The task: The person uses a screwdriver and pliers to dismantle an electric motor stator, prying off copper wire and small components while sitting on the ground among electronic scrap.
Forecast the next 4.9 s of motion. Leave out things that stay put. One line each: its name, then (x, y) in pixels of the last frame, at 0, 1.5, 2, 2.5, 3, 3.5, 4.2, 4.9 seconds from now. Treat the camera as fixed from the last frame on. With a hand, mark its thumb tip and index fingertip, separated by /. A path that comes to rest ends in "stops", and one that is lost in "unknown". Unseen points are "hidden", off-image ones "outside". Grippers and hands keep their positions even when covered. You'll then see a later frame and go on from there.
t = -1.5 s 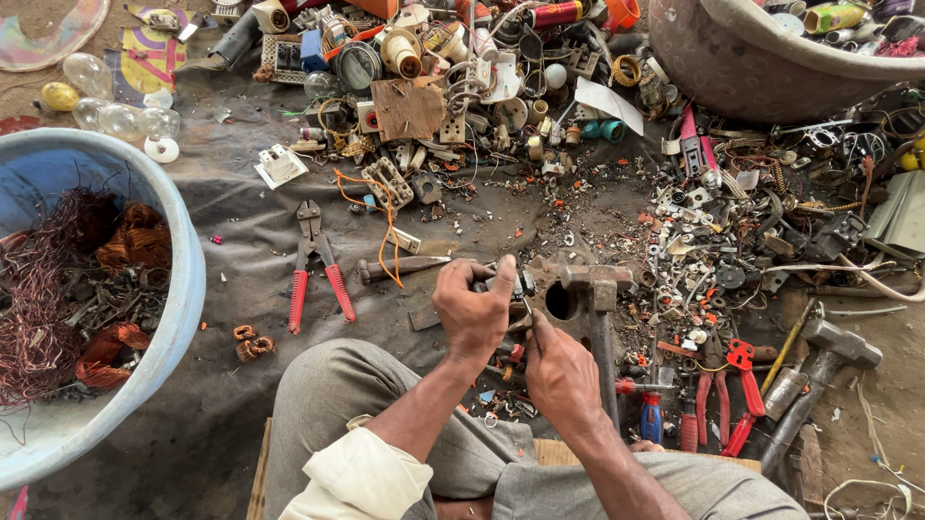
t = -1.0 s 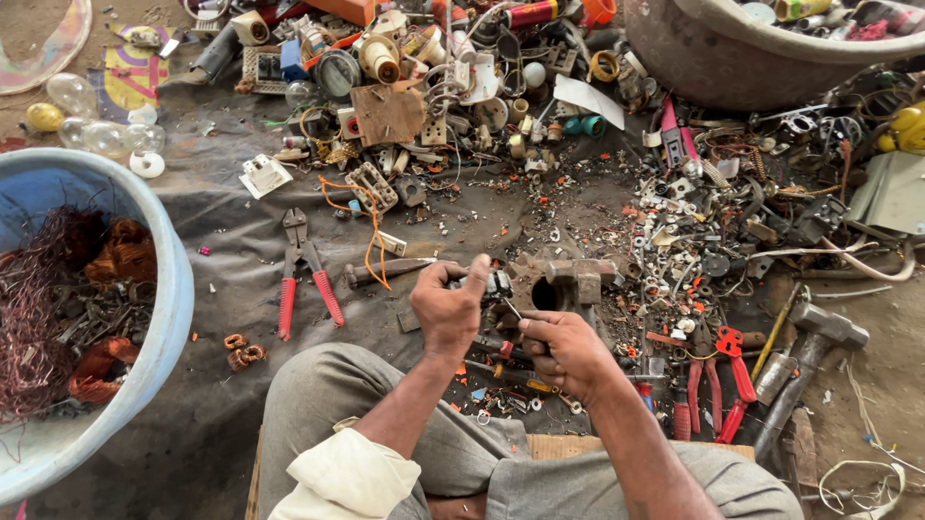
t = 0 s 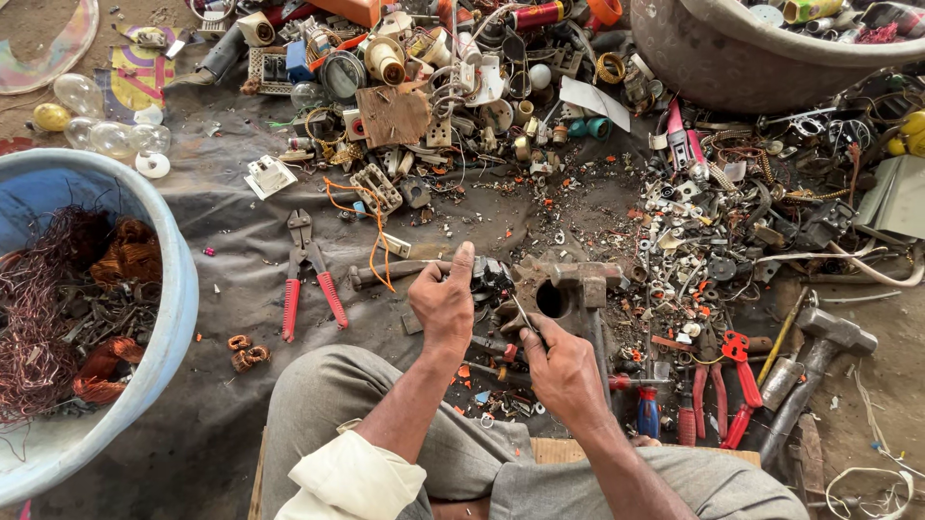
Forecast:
left hand: (465, 246)/(463, 281) (470, 257)/(468, 277) (462, 250)/(464, 263) (462, 249)/(463, 264) (465, 247)/(459, 274) (473, 249)/(468, 274) (476, 267)/(481, 272) (493, 273)/(478, 274)
right hand: (525, 329)/(518, 318) (544, 324)/(531, 335) (533, 336)/(525, 321) (534, 334)/(527, 320) (534, 331)/(533, 316) (533, 331)/(532, 316) (537, 324)/(539, 311) (540, 320)/(538, 310)

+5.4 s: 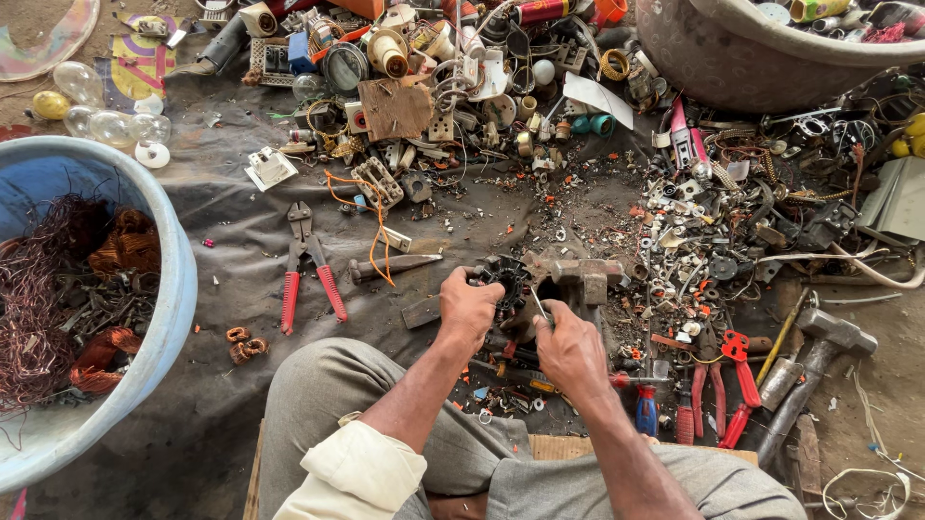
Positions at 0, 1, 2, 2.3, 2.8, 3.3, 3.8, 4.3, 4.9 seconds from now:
round black motor stator: (499, 283) (522, 295) (498, 307) (496, 306) (490, 299) (491, 301) (503, 331) (498, 308) (512, 312)
thin dark-handled screwdriver: (545, 315) (573, 324) (550, 326) (549, 327) (539, 335) (536, 339) (532, 356) (555, 319) (548, 327)
left hand: (499, 289)/(487, 275) (513, 311)/(514, 280) (479, 291)/(478, 231) (474, 291)/(473, 233) (469, 287)/(467, 233) (471, 289)/(471, 235) (509, 314)/(521, 282) (479, 289)/(478, 247) (503, 292)/(513, 271)
right hand: (540, 315)/(546, 306) (550, 328)/(553, 302) (526, 334)/(540, 299) (524, 335)/(529, 304) (532, 341)/(532, 324) (529, 340)/(524, 323) (546, 371)/(535, 367) (547, 329)/(538, 326) (544, 335)/(544, 313)

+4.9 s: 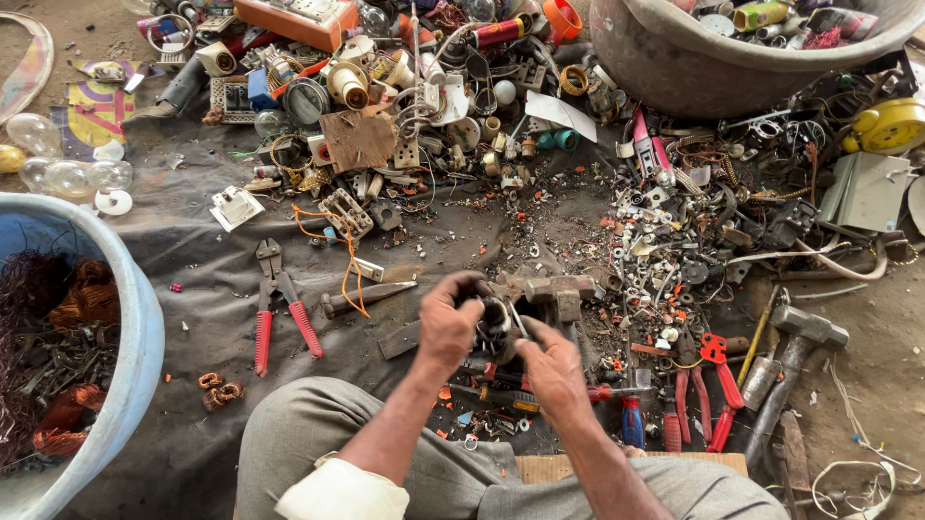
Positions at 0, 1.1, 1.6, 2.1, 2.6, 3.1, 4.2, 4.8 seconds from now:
thin dark-handled screwdriver: (525, 335) (526, 344) (524, 347) (523, 350) (535, 350) (520, 345) (543, 326) (539, 332)
left hand: (477, 304)/(485, 283) (483, 297)/(476, 292) (481, 296)/(474, 293) (475, 291)/(469, 291) (474, 290)/(466, 291) (483, 295)/(477, 289) stops
right hand: (521, 343)/(520, 321) (528, 347)/(519, 338) (528, 354)/(519, 344) (524, 352)/(524, 344) (531, 357)/(527, 346) (523, 351)/(522, 341) (541, 335)/(535, 324) (536, 340)/(534, 326)

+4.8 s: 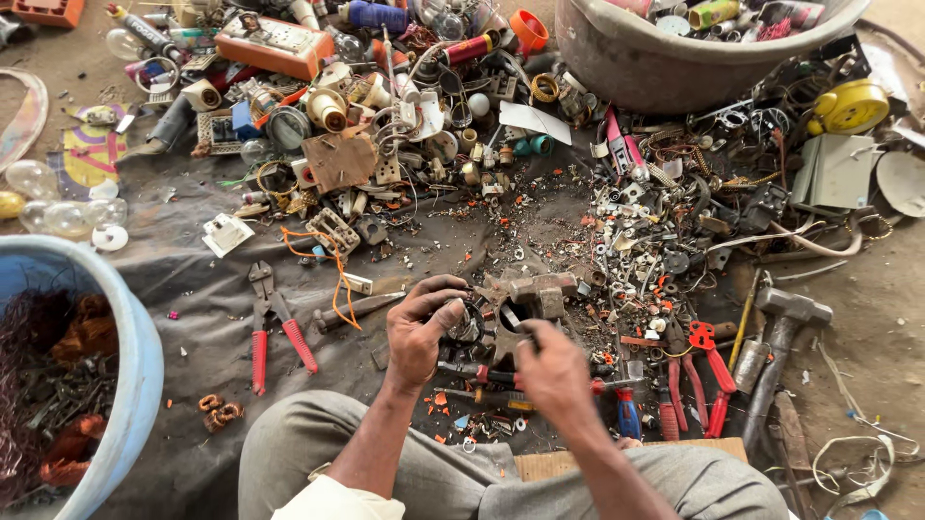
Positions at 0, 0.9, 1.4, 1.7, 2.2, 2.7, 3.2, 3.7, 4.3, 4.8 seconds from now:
round black motor stator: (462, 324) (465, 320) (465, 328) (463, 335) (461, 340) (461, 335) (457, 345) (455, 329) (462, 334) (454, 339)
thin dark-handled screwdriver: (523, 334) (518, 338) (520, 346) (521, 349) (518, 353) (517, 349) (514, 354) (524, 343) (510, 343) (510, 350)
left hand: (460, 307)/(463, 296) (468, 297)/(469, 292) (462, 299)/(468, 295) (463, 304)/(469, 299) (459, 304)/(469, 300) (453, 300)/(460, 296) (455, 307)/(463, 303) (437, 287)/(466, 295) (438, 288)/(468, 293) (443, 300)/(460, 298)
right hand: (520, 341)/(519, 328) (521, 341)/(518, 329) (523, 350)/(515, 341) (519, 350)/(511, 341) (523, 357)/(512, 349) (514, 351)/(511, 333) (515, 359)/(507, 345) (520, 349)/(518, 329) (514, 364)/(515, 335) (520, 362)/(512, 339)

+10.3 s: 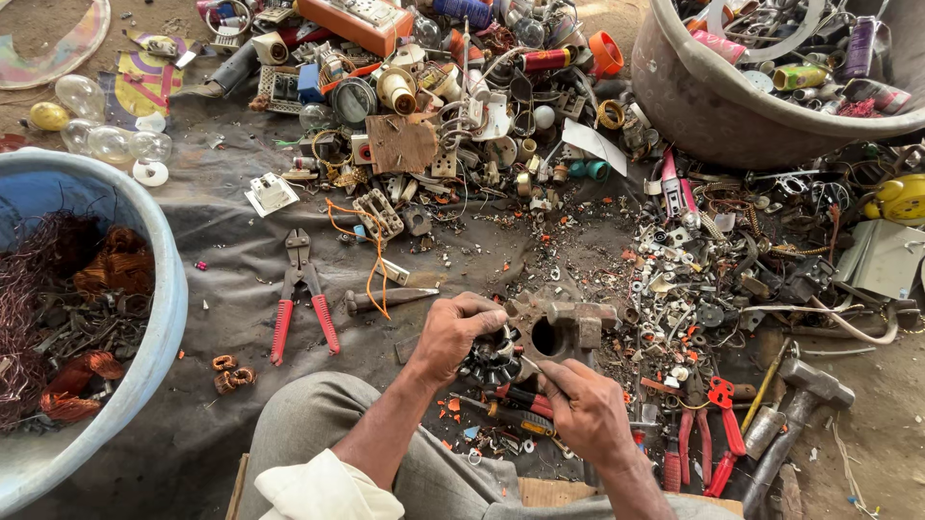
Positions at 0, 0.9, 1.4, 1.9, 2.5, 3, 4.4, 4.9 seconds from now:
round black motor stator: (491, 354) (494, 353) (489, 348) (487, 353) (492, 341) (504, 353) (501, 340) (518, 363)
left hand: (499, 316)/(505, 316) (493, 299)/(500, 313) (509, 337)/(497, 330) (498, 345)/(502, 340) (506, 328)/(497, 310) (512, 337)/(517, 335) (510, 322)/(501, 307) (521, 352)/(522, 338)
right hand: (543, 378)/(539, 368) (542, 377)/(533, 369) (527, 389)/(529, 373) (554, 393)/(547, 384) (535, 379)/(531, 363) (546, 377)/(535, 372) (556, 354)/(553, 354) (555, 346)/(560, 357)

